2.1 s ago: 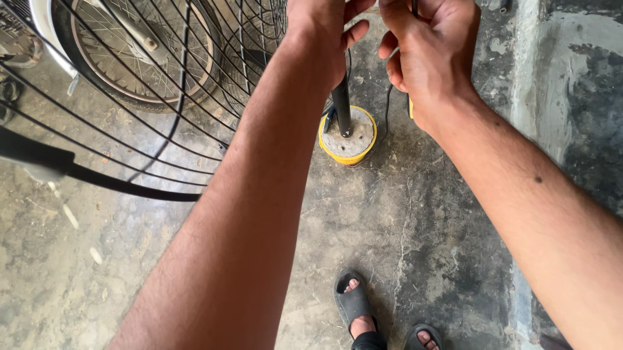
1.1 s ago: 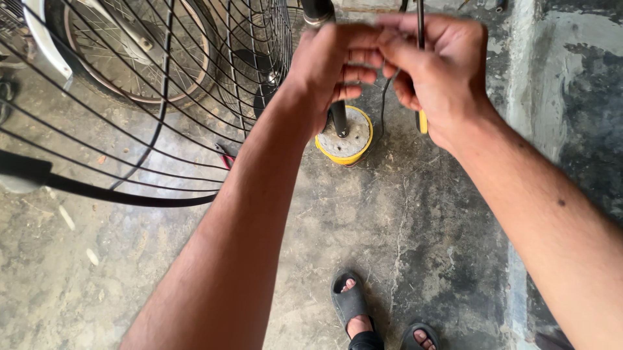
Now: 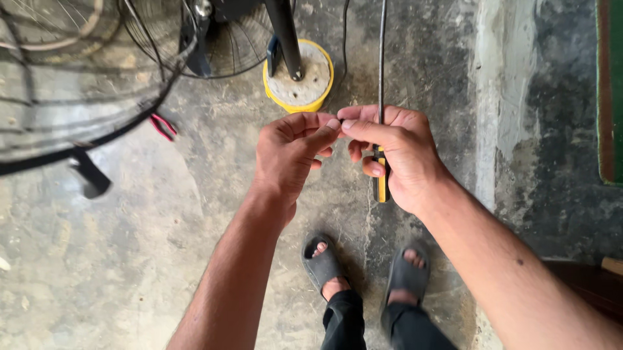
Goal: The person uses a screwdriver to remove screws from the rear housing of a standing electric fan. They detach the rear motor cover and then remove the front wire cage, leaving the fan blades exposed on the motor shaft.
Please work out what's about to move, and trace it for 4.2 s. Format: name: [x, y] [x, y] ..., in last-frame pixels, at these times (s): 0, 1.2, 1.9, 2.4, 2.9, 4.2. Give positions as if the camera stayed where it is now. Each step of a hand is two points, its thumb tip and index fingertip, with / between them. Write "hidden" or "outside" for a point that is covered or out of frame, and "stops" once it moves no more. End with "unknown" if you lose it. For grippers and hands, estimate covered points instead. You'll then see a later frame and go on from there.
yellow and black screwdriver: [382, 107] [359, 115] [341, 89] [336, 94] [332, 89] [334, 100]
small dark screw: [341, 122] hidden hidden hidden hidden [315, 95]
left hand: [337, 123]/[336, 125] [308, 134]/[312, 139] [291, 123]/[296, 126] [277, 111]/[282, 113] [279, 107]/[283, 110] [292, 119]/[294, 122]
right hand: [349, 126]/[343, 119] [343, 121]/[341, 121] [329, 91]/[328, 92] [324, 95]/[323, 95] [320, 88]/[320, 89] [317, 101]/[322, 95]

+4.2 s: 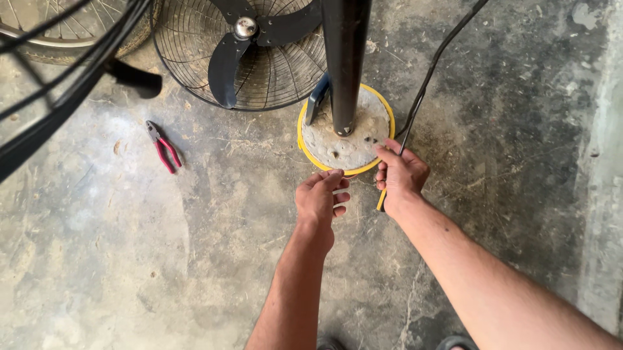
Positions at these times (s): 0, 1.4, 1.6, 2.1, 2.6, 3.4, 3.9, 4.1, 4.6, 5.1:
black pedestal fan with wire cage: [346, 34] [346, 34] [346, 34] [346, 34] outside outside outside stops

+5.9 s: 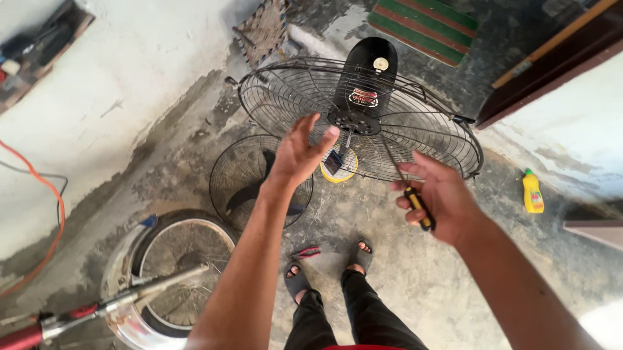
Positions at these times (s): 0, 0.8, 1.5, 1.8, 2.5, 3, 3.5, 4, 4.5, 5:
yellow and black screwdriver: [405, 183] [416, 170] [399, 158] [382, 150] [380, 180] [380, 197] [416, 189] [385, 182] [362, 177] [356, 175]
black pedestal fan with wire cage: [362, 102] [362, 102] [371, 106] [364, 93] [361, 96] [349, 107] [333, 109] [352, 103] [360, 109] [367, 110]
left hand: [336, 129]/[314, 110] [339, 76]/[311, 54] [358, 84]/[332, 77] [377, 90]/[341, 106] [425, 81]/[386, 107] [422, 74]/[385, 110] [426, 63]/[386, 106] [410, 102]/[396, 112] [364, 127]/[364, 112] [362, 149]/[356, 126]
right hand: [414, 153]/[400, 168] [429, 140]/[410, 154] [405, 123]/[396, 145] [391, 107]/[376, 132] [376, 142]/[373, 145] [367, 163]/[373, 155] [391, 158]/[395, 150] [415, 149]/[441, 138] [358, 182]/[356, 171] [350, 183]/[361, 168]

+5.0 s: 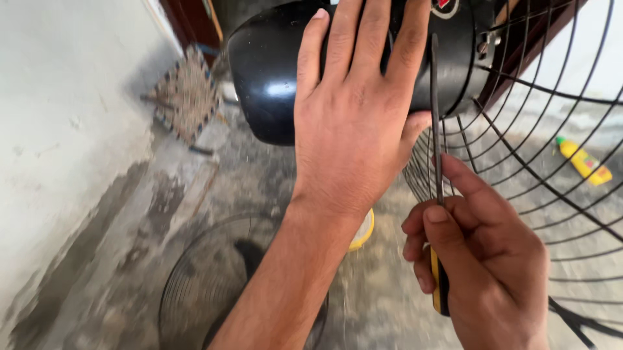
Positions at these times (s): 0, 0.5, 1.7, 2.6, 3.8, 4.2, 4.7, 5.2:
yellow and black screwdriver: [439, 190] [437, 157] [439, 182] [407, 54] [408, 142] [410, 136] [410, 127] [408, 133]
black pedestal fan with wire cage: [380, 68] [396, 24] [409, 50] [403, 33] [403, 33] outside outside outside
left hand: [428, 112]/outside [449, 59]/outside [438, 50]/outside unknown
right hand: [438, 213]/[441, 168] [432, 179]/[441, 128] [432, 193]/[436, 149] [407, 192]/[405, 175] [404, 161]/[408, 126] [408, 163]/[410, 123] [410, 150]/[413, 120] [409, 158]/[414, 129]

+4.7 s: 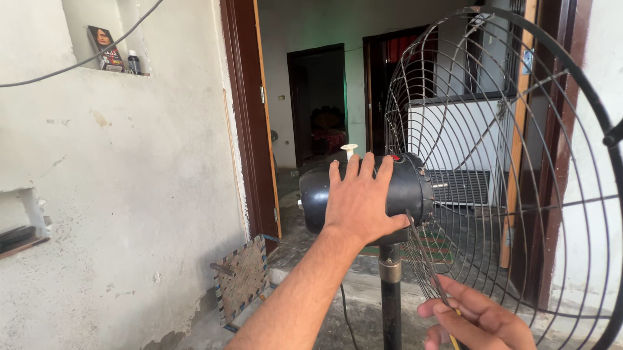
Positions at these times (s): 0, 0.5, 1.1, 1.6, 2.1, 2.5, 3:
yellow and black screwdriver: [441, 292] [439, 296] [455, 305] [448, 308] [461, 310] [446, 289] [441, 288]
left hand: [405, 224]/[385, 156] [402, 232]/[395, 156] [421, 208]/[394, 167] [427, 221]/[392, 166] [427, 199]/[393, 167] [424, 184]/[389, 165] [414, 202]/[397, 166]
right hand: [443, 310]/[443, 288] [444, 318]/[445, 295] [451, 326]/[455, 298] [450, 325]/[453, 304] outside/[464, 321] [450, 312]/[451, 290] [441, 311]/[445, 291]

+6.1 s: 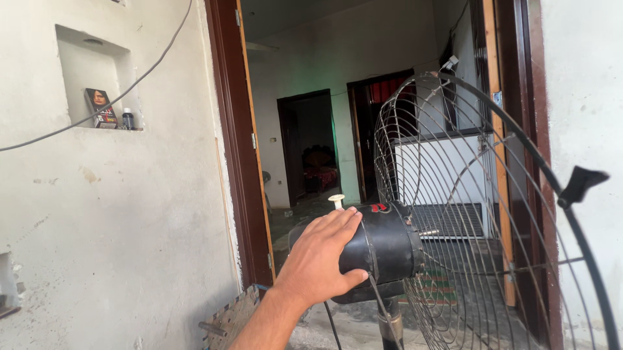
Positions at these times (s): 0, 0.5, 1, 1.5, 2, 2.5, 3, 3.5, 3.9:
yellow and black screwdriver: hidden hidden [421, 348] outside outside outside outside [420, 349] [406, 343]
left hand: [363, 276]/[358, 212] [366, 278]/[360, 213] [371, 279]/[365, 213] [369, 282]/[364, 217] [373, 282]/[368, 219] [373, 282]/[369, 218] [380, 285]/[371, 219] [378, 287]/[368, 223] [371, 284]/[361, 220]

